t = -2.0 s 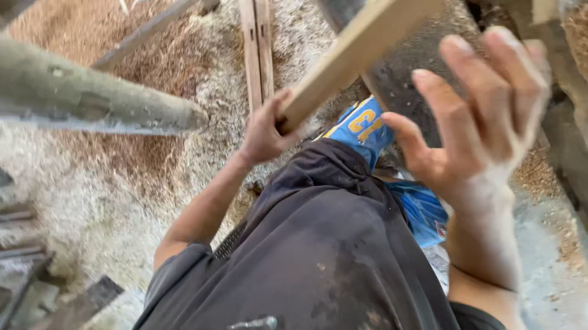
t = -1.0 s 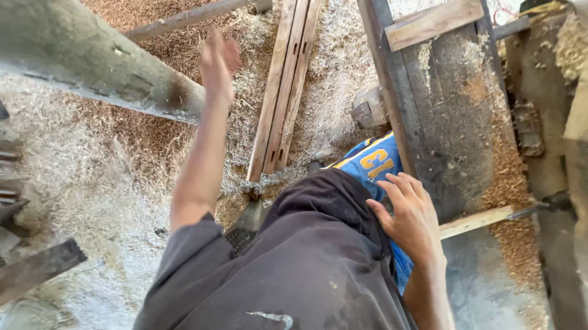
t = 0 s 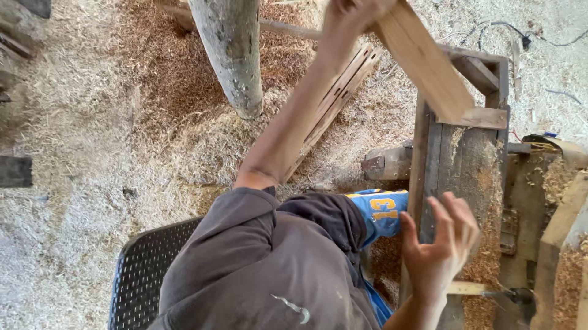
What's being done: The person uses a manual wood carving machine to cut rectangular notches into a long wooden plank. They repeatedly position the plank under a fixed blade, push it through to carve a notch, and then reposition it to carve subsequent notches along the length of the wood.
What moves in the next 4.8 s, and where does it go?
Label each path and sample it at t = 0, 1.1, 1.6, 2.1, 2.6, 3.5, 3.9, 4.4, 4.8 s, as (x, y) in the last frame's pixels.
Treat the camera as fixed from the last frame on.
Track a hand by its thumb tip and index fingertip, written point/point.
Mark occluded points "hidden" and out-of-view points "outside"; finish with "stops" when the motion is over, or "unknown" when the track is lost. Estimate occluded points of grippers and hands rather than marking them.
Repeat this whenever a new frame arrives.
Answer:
long wooden plank with pencil marks: (418, 53) (430, 246) (446, 226) (419, 204) (450, 216) (482, 205) (506, 230) (518, 229) (524, 224)
left hand: outside (442, 276)/(439, 259) (433, 290)/(438, 278) (415, 296)/(427, 287) (432, 293)/(476, 298) (447, 276)/(486, 287) (450, 269)/(481, 263) (482, 280)/(487, 261) (495, 272)/(494, 254)
right hand: (402, 214)/(432, 203) outside outside outside outside outside outside outside outside

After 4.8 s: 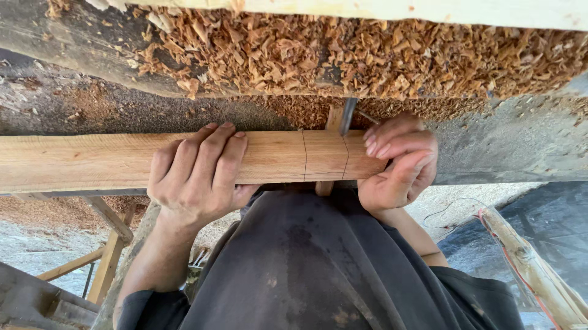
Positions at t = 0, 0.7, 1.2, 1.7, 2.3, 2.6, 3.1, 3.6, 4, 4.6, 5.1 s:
long wooden plank with pencil marks: (142, 161) (145, 140) (135, 134) (127, 130) (40, 190) (135, 176) (148, 152) (153, 135) (131, 126) (145, 139) (148, 145)
left hand: (265, 163)/(236, 130) (257, 142)/(240, 117) (265, 143)/(237, 108) (256, 128)/(236, 95) (254, 172)/(255, 154) (264, 169)/(260, 141) (265, 152)/(252, 121) (263, 136)/(254, 112) (259, 125)/(240, 98) (262, 139)/(252, 110) (268, 140)/(254, 111)
right hand: (429, 159)/(389, 149) (438, 139)/(398, 139) (442, 124)/(404, 126) (456, 107)/(417, 113) (414, 180)/(392, 170) (441, 160)/(405, 155) (449, 136)/(408, 138) (457, 124)/(418, 130) (455, 115)/(424, 122) (457, 116)/(420, 124) (450, 122)/(417, 131)

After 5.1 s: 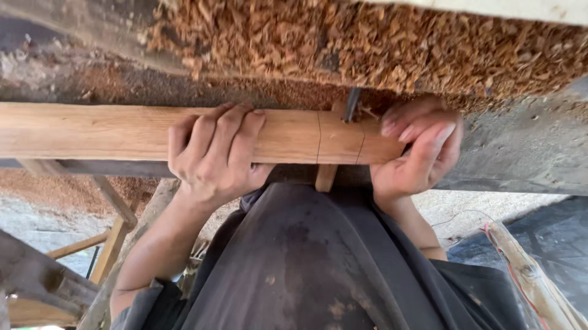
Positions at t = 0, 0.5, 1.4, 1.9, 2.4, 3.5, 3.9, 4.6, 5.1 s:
long wooden plank with pencil marks: (152, 133) (161, 133) (159, 122) (161, 139) (144, 126) (161, 133) (157, 144) (167, 139) (166, 135)
left hand: (267, 136)/(255, 107) (272, 146)/(264, 117) (282, 137)/(260, 99) (275, 148)/(270, 115) (275, 126)/(259, 99) (271, 135)/(268, 108) (278, 142)/(270, 115) (278, 149)/(275, 119) (273, 144)/(274, 114)
right hand: (446, 130)/(413, 137) (447, 141)/(416, 145) (464, 118)/(432, 125) (453, 145)/(418, 152) (468, 113)/(431, 119) (474, 125)/(441, 132) (456, 134)/(421, 142) (468, 140)/(434, 147) (477, 131)/(441, 138)

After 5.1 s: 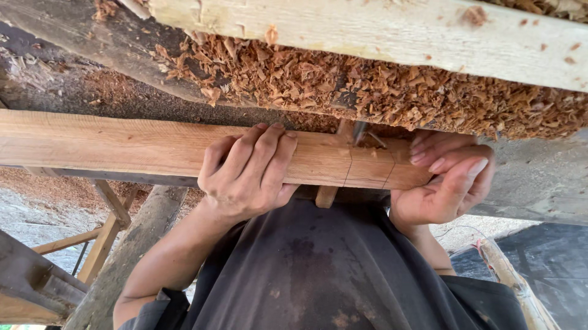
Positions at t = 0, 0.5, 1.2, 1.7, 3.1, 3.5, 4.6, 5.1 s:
long wooden plank with pencil marks: (175, 148) (175, 144) (169, 151) (164, 149) (165, 149) (299, 199) (305, 168) (372, 179)
left hand: (280, 161)/(283, 132) (286, 156)/(283, 125) (282, 159)/(275, 129) (267, 167)/(260, 131) (292, 150)/(262, 121) (300, 144)/(284, 119) (222, 199)/(183, 175) unknown
right hand: (483, 165)/(446, 168) (492, 156)/(461, 157) (470, 158)/(433, 161) (440, 149)/(415, 161) (475, 154)/(440, 161) (433, 243)/(395, 208) unknown

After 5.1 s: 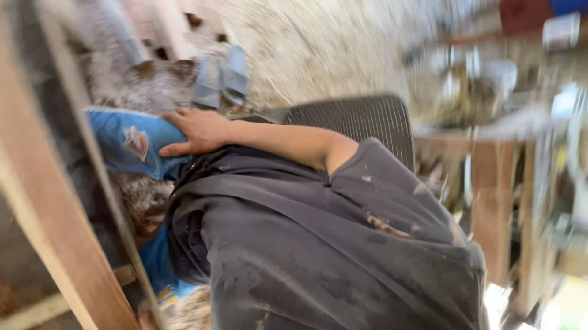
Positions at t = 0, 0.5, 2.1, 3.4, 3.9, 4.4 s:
long wooden plank with pencil marks: (66, 233) (4, 170) outside (68, 308) (39, 320) (33, 319)
right hand: (137, 155)/(140, 105) (183, 154)/(192, 111) (67, 233)/outside (63, 241)/(9, 255) (28, 252)/outside (23, 248)/outside

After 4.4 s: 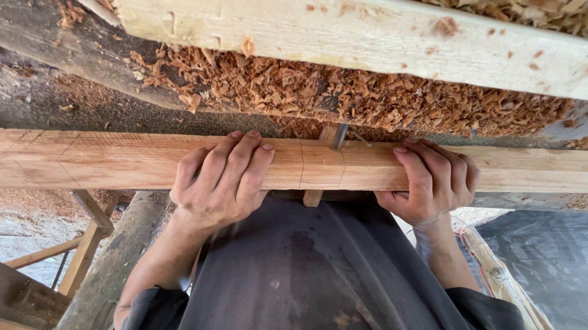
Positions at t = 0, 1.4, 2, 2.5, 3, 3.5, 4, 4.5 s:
long wooden plank with pencil marks: (323, 165) (328, 168) (333, 161) (348, 151) (348, 146) (334, 153) (340, 154) (349, 164)
left hand: (253, 156)/(263, 142) (262, 168)/(270, 144) (260, 156)/(272, 138) (268, 153)/(271, 120) (273, 163)/(270, 125) (267, 155)/(277, 129) (267, 153)/(278, 134) (292, 179)/(270, 137)
right hand: (384, 171)/(400, 152) (379, 167)/(405, 147) (385, 169)/(410, 144) (393, 155)/(420, 123) (385, 151)/(420, 124) (382, 160)/(413, 137) (388, 160)/(413, 139) (394, 170)/(425, 148)

